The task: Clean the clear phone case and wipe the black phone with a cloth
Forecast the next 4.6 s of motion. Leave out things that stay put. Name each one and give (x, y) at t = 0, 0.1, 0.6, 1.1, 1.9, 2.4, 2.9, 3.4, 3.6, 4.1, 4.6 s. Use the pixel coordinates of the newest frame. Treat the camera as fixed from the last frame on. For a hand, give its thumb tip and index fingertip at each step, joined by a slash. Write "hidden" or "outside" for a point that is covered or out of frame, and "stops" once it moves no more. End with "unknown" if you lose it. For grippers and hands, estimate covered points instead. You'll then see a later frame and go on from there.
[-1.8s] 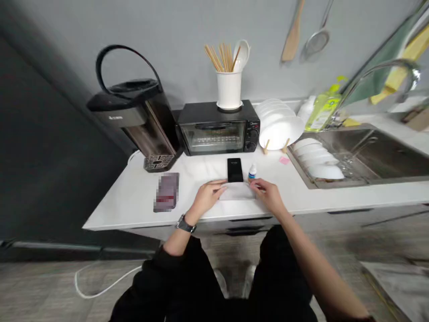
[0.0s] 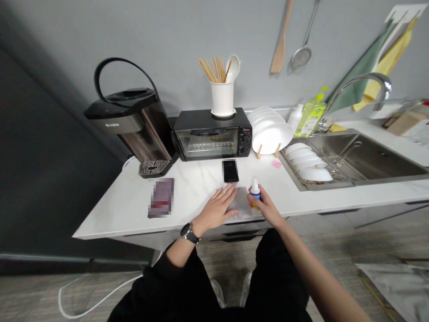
grey cleaning cloth: (240, 204) (229, 204) stops
small white and blue spray bottle: (255, 192) (254, 203) (261, 243) (267, 212) (246, 199) (246, 199) (246, 199) (247, 200) (247, 199) (251, 203) (264, 221)
left hand: (240, 213)/(241, 192) (239, 205)/(241, 186) (220, 220)/(212, 230) (205, 189)/(202, 202) (204, 189)/(203, 201) (203, 189)/(204, 200) (204, 189)/(204, 200) (203, 188)/(204, 200) (205, 189)/(204, 200) (208, 192)/(213, 199) (261, 218)/(261, 195)
right hand: (250, 195)/(250, 194) (248, 203)/(247, 204) (259, 250)/(256, 241) (263, 206)/(259, 188) (241, 201)/(234, 194) (242, 201)/(235, 194) (242, 201)/(237, 194) (243, 201)/(238, 194) (243, 200)/(238, 194) (248, 207)/(240, 194) (256, 223)/(246, 206)

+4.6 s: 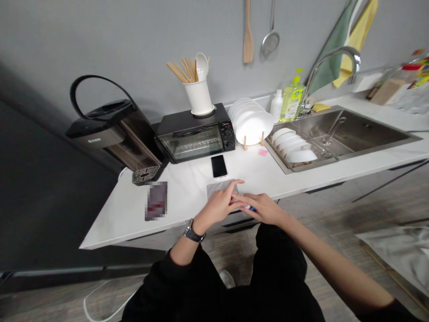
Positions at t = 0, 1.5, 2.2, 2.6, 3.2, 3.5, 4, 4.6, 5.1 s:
grey cleaning cloth: (217, 189) (217, 189) (217, 189) (217, 189) (217, 189) (217, 189) (217, 189) (217, 189) (220, 198)
small white and blue spray bottle: (249, 207) (251, 157) stops
black phone: (219, 165) (225, 200) (234, 193) (235, 191) (219, 198) (200, 195) (220, 168) (216, 170) (216, 170)
clear phone case: (219, 165) (226, 198) (235, 193) (236, 191) (227, 195) (223, 195) (254, 199) (243, 189) (203, 198)
left hand: (245, 204)/(243, 183) (221, 214)/(219, 192) (235, 205)/(218, 183) (235, 203)/(222, 182) (226, 209)/(211, 187) (205, 201)/(199, 186) (220, 175)/(220, 163) (230, 191)/(228, 171) (196, 212)/(191, 193)
right hand: (242, 210)/(232, 196) (226, 181)/(224, 189) (245, 177)/(240, 178) (245, 176)/(241, 180) (230, 182)/(229, 188) (236, 181)/(234, 187) (267, 178)/(265, 184) (258, 178)/(254, 184) (232, 188)/(238, 186)

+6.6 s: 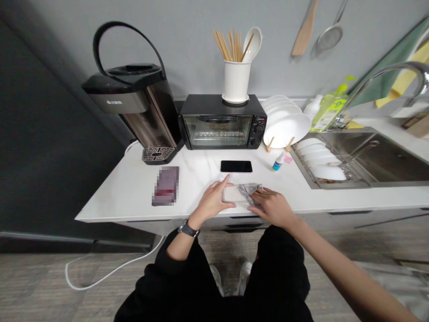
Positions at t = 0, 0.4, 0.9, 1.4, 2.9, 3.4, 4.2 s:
grey cleaning cloth: (251, 192) (252, 194) (247, 194) (232, 198) (252, 202) (257, 199) (254, 199)
right hand: (245, 207)/(245, 199) (250, 207)/(248, 201) (238, 211)/(239, 196) (228, 219)/(229, 199) (248, 213)/(243, 203) (252, 209)/(247, 199) (248, 214)/(242, 204)

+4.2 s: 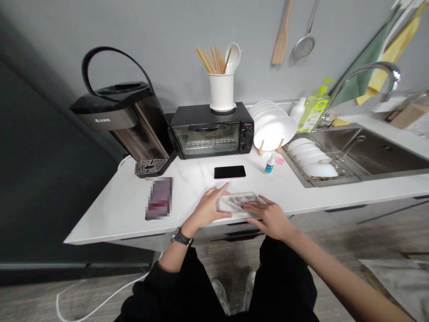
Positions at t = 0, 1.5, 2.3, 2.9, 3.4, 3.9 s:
grey cleaning cloth: (242, 203) (241, 198) (249, 200) (228, 203) stops
right hand: (243, 219)/(238, 209) (240, 216)/(237, 202) (246, 214)/(242, 204) (227, 221)/(229, 201) (222, 224)/(225, 202) (223, 228)/(223, 206)

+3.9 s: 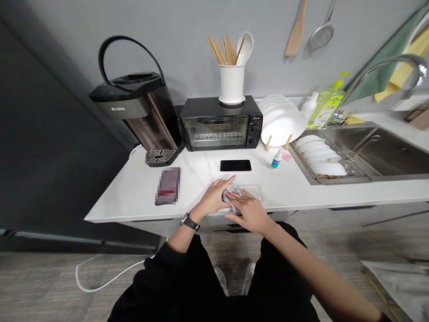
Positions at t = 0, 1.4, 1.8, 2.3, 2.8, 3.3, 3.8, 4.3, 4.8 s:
grey cleaning cloth: (232, 195) (236, 194) (236, 192) (237, 193) (247, 196) (259, 193) (259, 195) (262, 196) (264, 197)
right hand: (227, 217)/(228, 198) (232, 215)/(230, 199) (227, 213)/(229, 195) (234, 211)/(232, 200) (245, 210)/(240, 200) (257, 205)/(251, 196) (256, 204)/(253, 194) (261, 205)/(260, 201) (258, 208)/(254, 199)

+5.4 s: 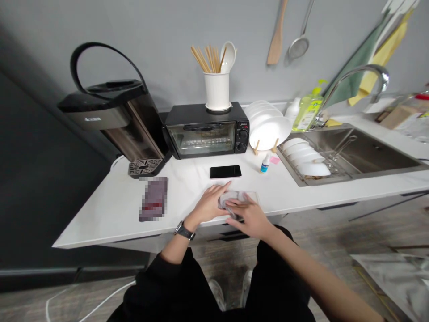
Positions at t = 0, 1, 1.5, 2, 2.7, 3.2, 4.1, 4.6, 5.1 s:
grey cleaning cloth: (235, 205) (229, 202) (229, 199) (230, 200) (254, 204) (250, 203) (251, 203) (245, 206) (230, 203)
right hand: (229, 222)/(226, 210) (223, 220)/(220, 205) (225, 219)/(221, 203) (228, 215)/(223, 202) (248, 217)/(244, 204) (245, 217)/(240, 205) (244, 217)/(237, 203) (239, 222)/(232, 208) (227, 226)/(224, 207)

